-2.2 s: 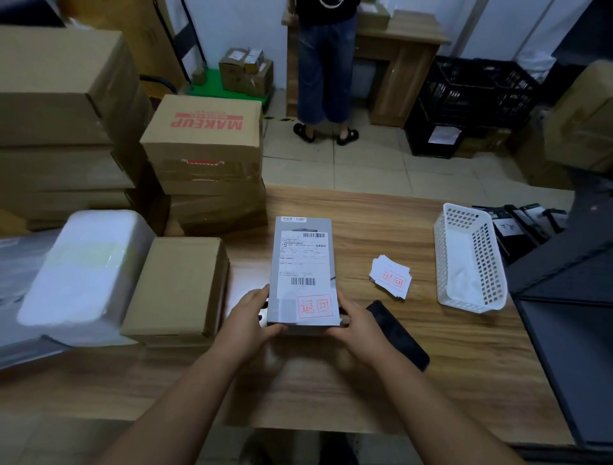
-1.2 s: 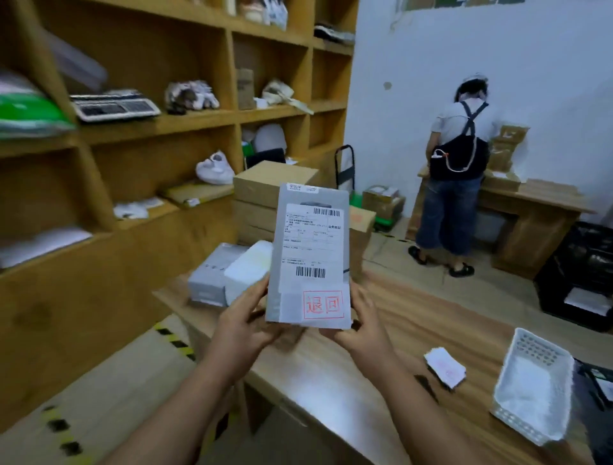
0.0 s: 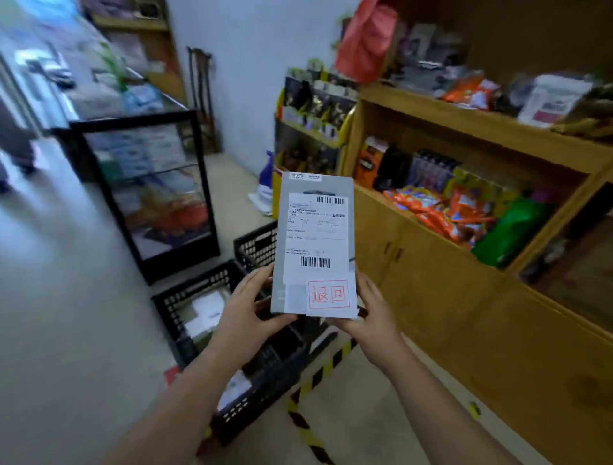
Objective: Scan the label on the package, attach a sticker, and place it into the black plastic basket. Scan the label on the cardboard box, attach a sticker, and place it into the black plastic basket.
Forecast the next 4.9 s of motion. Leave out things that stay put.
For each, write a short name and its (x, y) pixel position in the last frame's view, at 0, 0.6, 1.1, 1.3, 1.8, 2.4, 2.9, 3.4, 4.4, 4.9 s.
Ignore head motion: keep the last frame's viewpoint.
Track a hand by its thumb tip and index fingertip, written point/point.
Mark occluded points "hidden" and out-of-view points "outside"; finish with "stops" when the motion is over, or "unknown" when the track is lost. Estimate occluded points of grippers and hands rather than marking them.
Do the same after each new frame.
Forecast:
gray package with shipping label and red-stamped sticker: (315, 244) (239, 279) (240, 311) (247, 317) (251, 332) (250, 345) (255, 349) (251, 344) hidden hidden
left hand: (297, 313)/(280, 263) (249, 323)/(223, 302) (248, 343)/(230, 330) (256, 349)/(238, 336) (261, 365)/(246, 353) (256, 376)/(240, 360) (257, 379)/(244, 362) (246, 357)/(236, 356) unknown
right hand: (322, 311)/(347, 258) (264, 313)/(262, 279) (263, 332)/(257, 311) (272, 338)/(265, 319) (275, 348)/(264, 333) (275, 358)/(264, 337) (274, 362)/(267, 344) (262, 353)/(262, 340) outside unknown

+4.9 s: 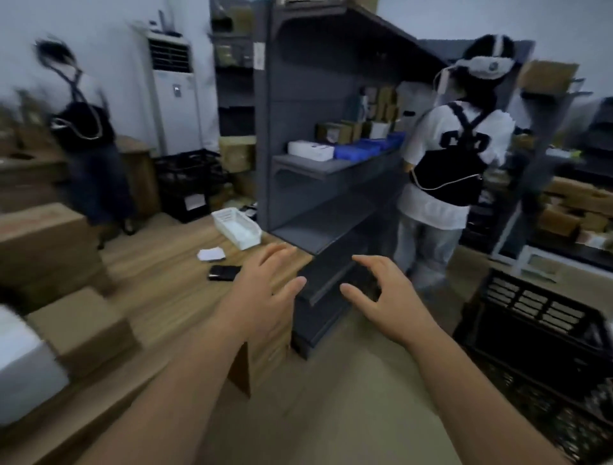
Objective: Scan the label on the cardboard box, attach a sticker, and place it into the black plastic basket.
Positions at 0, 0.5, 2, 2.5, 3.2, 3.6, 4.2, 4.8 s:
small brown cardboard box: (81, 331) (81, 331) (74, 314) (119, 297) (157, 269) (154, 274) (165, 268) (159, 269)
black handheld scanner: (226, 273) (226, 273) (226, 273) (226, 273) (226, 273) (226, 273) (226, 274) (211, 246)
left hand: (302, 276)/(295, 247) (220, 257)/(206, 236) (84, 337)/(72, 329) (127, 318)/(97, 310) (169, 291)/(152, 285) (168, 285)/(143, 279) (183, 277)/(153, 277) (173, 279)/(142, 280)
right hand: (342, 284)/(351, 255) (245, 253)/(244, 234) (105, 326)/(94, 312) (151, 302)/(136, 292) (176, 267)/(173, 262) (187, 272)/(182, 270) (225, 277)/(218, 265) (208, 240)/(197, 240)

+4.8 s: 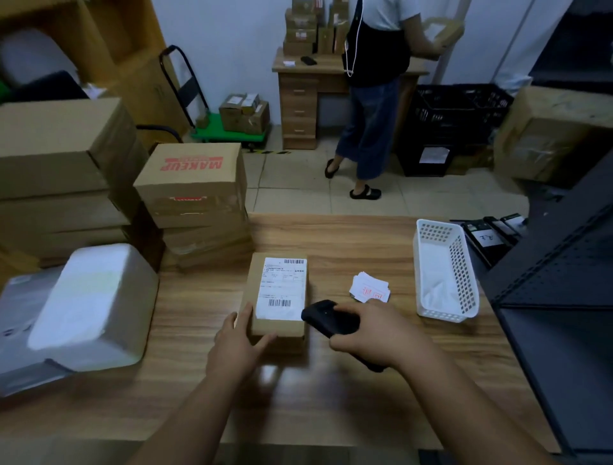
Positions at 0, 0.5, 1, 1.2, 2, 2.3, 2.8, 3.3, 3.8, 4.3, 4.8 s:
black handheld scanner: (345, 333) (345, 315) (354, 349) stops
white sticker with red stamp: (371, 290) (371, 290) (371, 290) (371, 290) (373, 287) (357, 279) (262, 271) (257, 267) (274, 253) (288, 242) (291, 250)
left hand: (274, 331)/(247, 301) (275, 326)/(252, 297) (284, 320)/(255, 297) (288, 315)/(258, 289) (290, 315)/(259, 290) (284, 300)/(261, 277) (245, 264)/(246, 255) (248, 246)/(241, 241) (264, 229)/(258, 230) (286, 255)/(290, 248) (287, 255)/(289, 255)
right hand: (333, 338)/(327, 312) (333, 324)/(334, 294) (345, 365)/(347, 329) (365, 305)/(375, 293) (388, 289)/(389, 282) (370, 273)/(369, 268) (279, 270)/(279, 262) (270, 257)/(267, 255) (296, 257)/(293, 259) (293, 251)/(291, 255) (288, 254)/(286, 256)

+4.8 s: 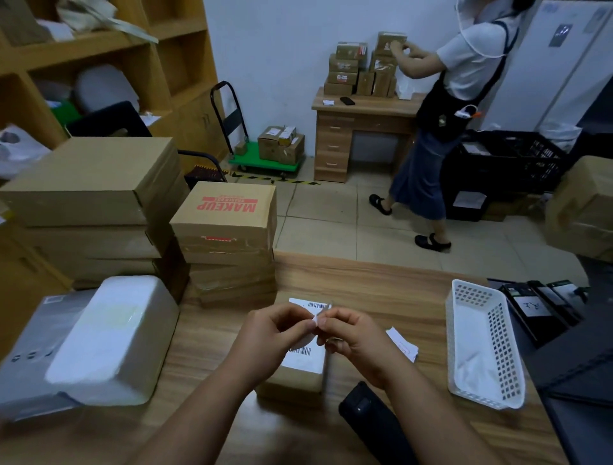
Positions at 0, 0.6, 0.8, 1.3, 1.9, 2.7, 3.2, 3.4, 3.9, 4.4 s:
white sticker with red stamp: (318, 319) (318, 319) (319, 315) (321, 318) (471, 352) (417, 317) (326, 321) (295, 313) (285, 329) (282, 347)
left hand: (312, 322)/(314, 323) (315, 330)/(319, 325) (313, 328)/(317, 325) (309, 310)/(316, 322) (468, 347)/(474, 363) (401, 308)/(407, 314) (307, 315)/(313, 325) (301, 312)/(291, 310) (269, 328)/(267, 335) (267, 343)/(264, 351)
right hand: (314, 322)/(312, 327) (315, 323)/(310, 331) (314, 322)/(309, 330) (332, 322)/(329, 327) (473, 359)/(468, 366) (486, 360)/(490, 351) (321, 339)/(333, 332) (308, 328)/(310, 335) (301, 335)/(302, 349) (293, 347)/(295, 347)

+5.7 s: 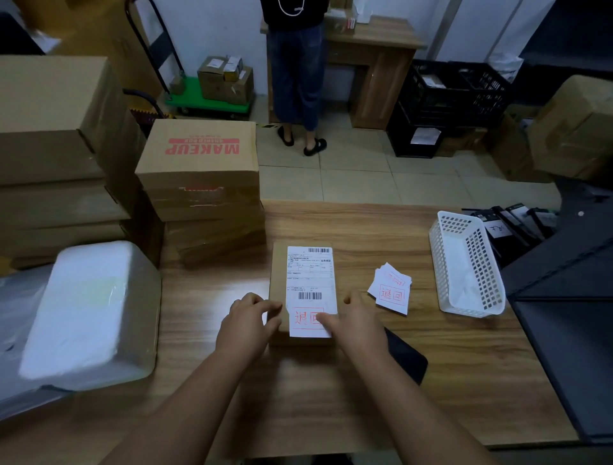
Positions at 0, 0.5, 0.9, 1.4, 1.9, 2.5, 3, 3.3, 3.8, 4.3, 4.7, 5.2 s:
small brown cardboard box: (303, 289) (304, 289) (308, 288) (312, 274) (148, 295) hidden hidden hidden hidden hidden hidden hidden
white sticker with red stamp: (309, 319) (310, 318) (312, 320) (320, 309) (218, 368) hidden hidden hidden hidden hidden hidden hidden
left hand: (278, 311)/(278, 297) (290, 327)/(286, 314) (289, 324)/(288, 304) (288, 323)/(283, 292) (169, 442)/(59, 400) unknown
right hand: (323, 310)/(341, 303) (323, 322)/(326, 294) (352, 323)/(347, 296) (338, 323)/(334, 290) (268, 346)/(242, 281) unknown

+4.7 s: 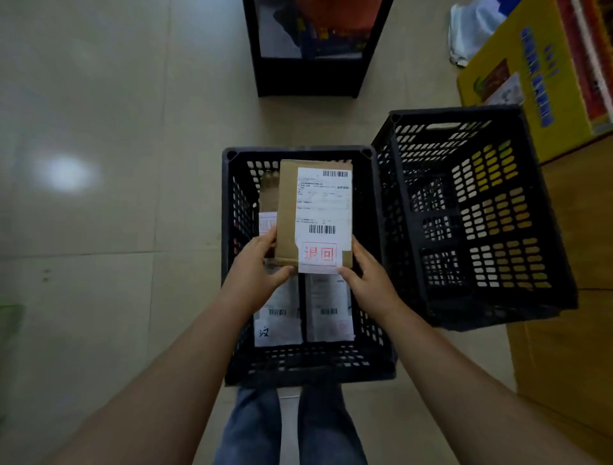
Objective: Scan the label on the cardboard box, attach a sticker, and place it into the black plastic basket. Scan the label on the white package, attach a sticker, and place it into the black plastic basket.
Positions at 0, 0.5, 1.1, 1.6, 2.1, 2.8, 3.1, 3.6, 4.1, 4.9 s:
small brown cardboard box: (314, 214) (309, 214) (285, 214) (299, 204) (318, 207) (318, 207) hidden hidden hidden hidden
white sticker with red stamp: (319, 256) (317, 252) (319, 211) (336, 197) (339, 189) hidden hidden hidden hidden hidden
left hand: (292, 266)/(276, 219) (291, 262)/(280, 222) (266, 234)/(244, 203) (274, 229)/(256, 207) (284, 244)/(272, 214) unknown
right hand: (340, 265)/(346, 231) (341, 254)/(340, 229) (320, 252)/(333, 239) (339, 230)/(343, 222) (342, 232)/(354, 220) unknown

